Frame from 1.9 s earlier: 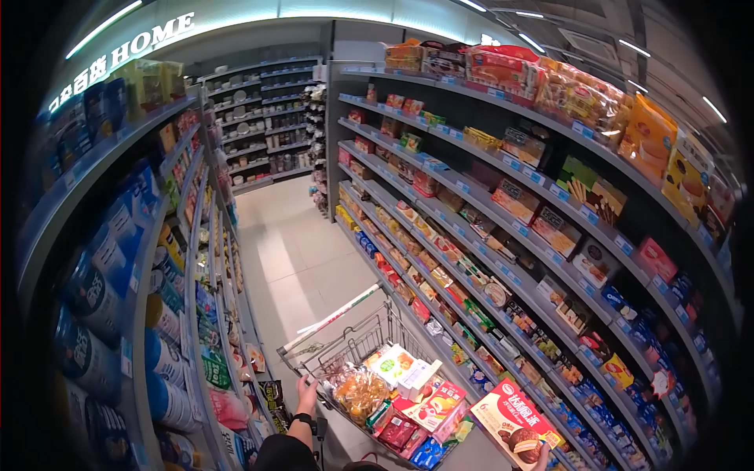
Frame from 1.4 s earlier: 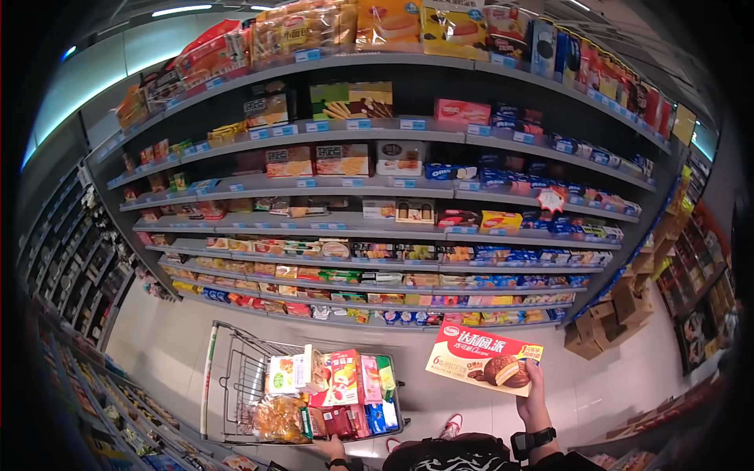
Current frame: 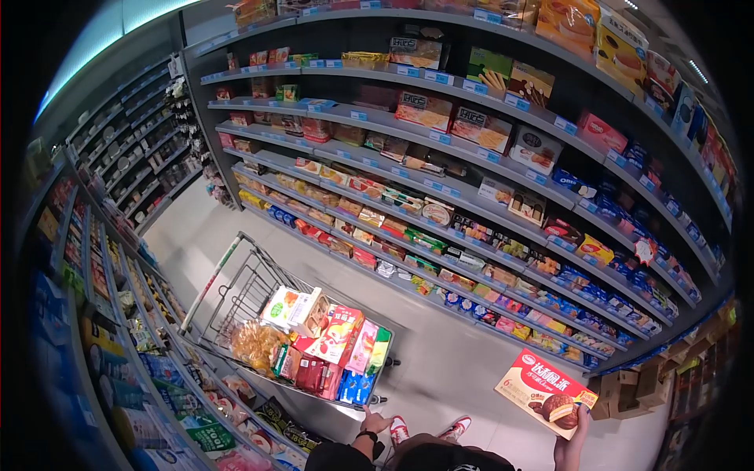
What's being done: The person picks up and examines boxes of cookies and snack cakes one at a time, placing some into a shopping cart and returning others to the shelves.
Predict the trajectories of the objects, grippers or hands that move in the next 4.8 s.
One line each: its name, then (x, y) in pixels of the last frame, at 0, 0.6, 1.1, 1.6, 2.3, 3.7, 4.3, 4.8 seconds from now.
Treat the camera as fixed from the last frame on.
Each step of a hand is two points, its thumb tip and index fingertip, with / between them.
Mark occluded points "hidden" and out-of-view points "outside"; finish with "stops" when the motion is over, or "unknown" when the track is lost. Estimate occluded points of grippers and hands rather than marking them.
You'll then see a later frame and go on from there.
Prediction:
red and cream Chocopie box: (545, 393) (523, 400) (511, 412) (522, 402) (572, 393) (579, 374) (523, 308) (442, 257)
left hand: (394, 419)/(383, 421) (424, 408)/(413, 393) (492, 430)/(485, 385) (523, 438)/(509, 388) (531, 369)/(533, 371) (557, 364)/(544, 356) (481, 298)/(473, 295) (398, 265)/(393, 260)
right hand: (588, 407)/(581, 399) (560, 409)/(565, 395) (526, 430)/(539, 398) (561, 406)/(545, 397) (609, 395)/(610, 371) (610, 362)/(598, 355) (561, 289)/(551, 282) (480, 227)/(470, 226)

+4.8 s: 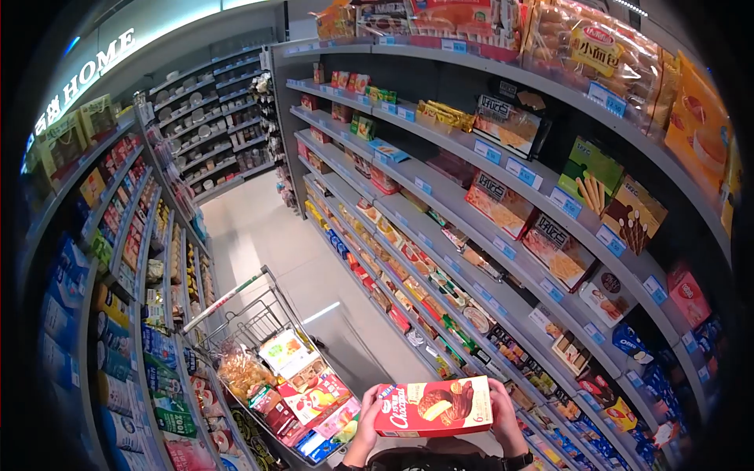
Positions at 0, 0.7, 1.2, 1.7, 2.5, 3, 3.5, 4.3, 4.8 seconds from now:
red and cream Chocopie box: (432, 407) (375, 286) (296, 234) (284, 167) (251, 163) (238, 146) (256, 139) (250, 140) (242, 145)
left hand: (380, 399)/(382, 386) (336, 304)/(328, 300) (274, 263)/(271, 262) (253, 212)/(251, 217) (237, 174)/(234, 184) (219, 156)/(225, 159) (247, 135)/(252, 139) (244, 132)/(250, 136) (237, 139)/(244, 144)
right hand: (493, 391)/(486, 380) (404, 253)/(396, 254) (307, 202)/(307, 210) (285, 170)/(277, 175) (258, 149)/(257, 151) (249, 130)/(247, 137) (255, 135)/(259, 136) (256, 142)/(263, 147) (246, 145)/(253, 149)

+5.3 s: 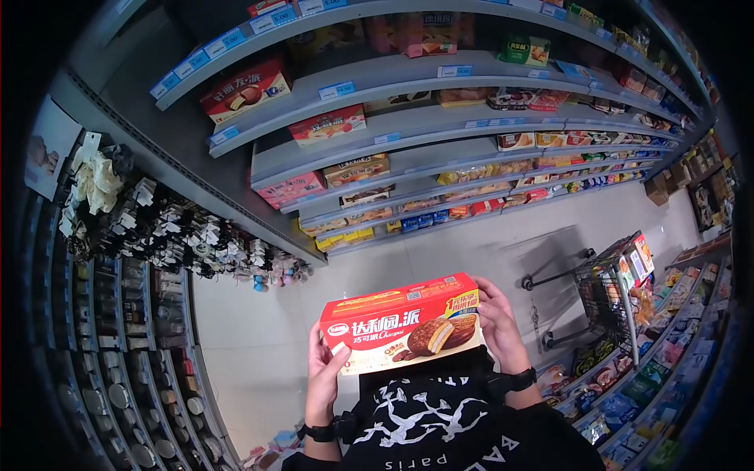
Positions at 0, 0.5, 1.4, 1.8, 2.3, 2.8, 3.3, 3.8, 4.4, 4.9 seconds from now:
red and cream Chocopie box: (402, 325) (431, 335) (469, 341) (438, 303) (435, 242) (439, 288) (428, 320) (428, 295) (455, 262) (521, 249)
left hand: (348, 349)/(329, 316) (381, 350)/(363, 330) (437, 349)/(416, 335) (416, 312)/(406, 308) (418, 249)/(397, 248) (428, 289)/(412, 289) (424, 318)/(402, 315) (416, 300)/(392, 289) (395, 251)/(393, 239) (476, 217)/(472, 207)
right hand: (481, 302)/(471, 277) (506, 316)/(492, 290) (503, 315)/(496, 309) (471, 345)/(478, 344) (440, 357)/(465, 345) (445, 359)/(467, 353) (436, 325)/(445, 324) (491, 303)/(494, 299) (501, 246)/(497, 229) (564, 250)/(564, 238)

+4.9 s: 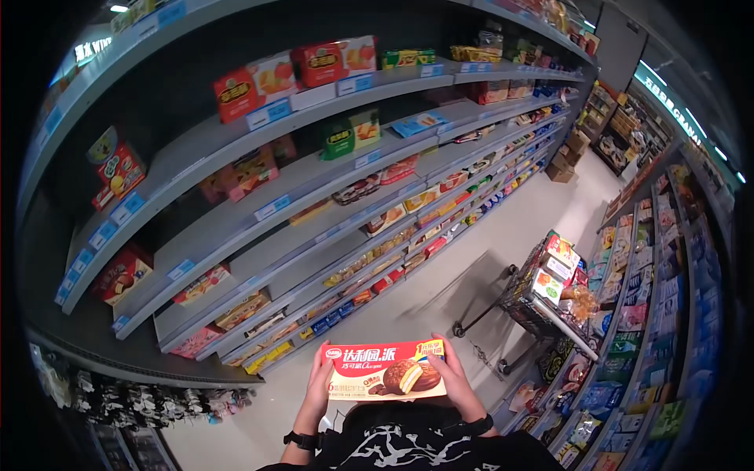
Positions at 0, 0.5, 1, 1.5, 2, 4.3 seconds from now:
red and cream Chocopie box: (384, 370) (490, 338) (538, 321) (571, 301) (574, 265) hidden
left hand: (329, 359)/(329, 342) (442, 330)/(433, 321) (505, 307)/(495, 301) (555, 270)/(547, 267) (562, 243)/(550, 237) unknown
right hand: (430, 356)/(433, 336) (530, 321)/(525, 308) (567, 311)/(564, 302) (594, 311)/(592, 305) (595, 275)/(593, 273) unknown

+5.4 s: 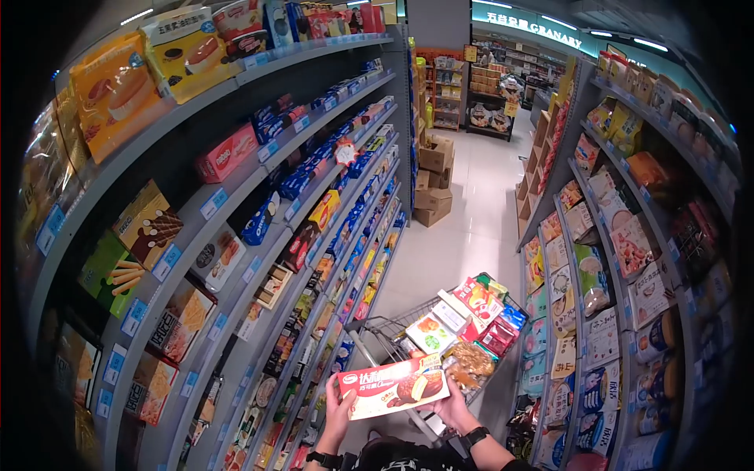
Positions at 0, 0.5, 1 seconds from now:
red and cream Chocopie box: (394, 386) (507, 370) (512, 301)
metal shopping cart with groceries: (442, 341) (465, 326) (433, 317)
left hand: (352, 391)/(336, 374) (437, 389)/(424, 379) (396, 380)/(375, 378)
right hand: (447, 378)/(428, 375) (541, 372)/(537, 364) (531, 313)/(531, 312)

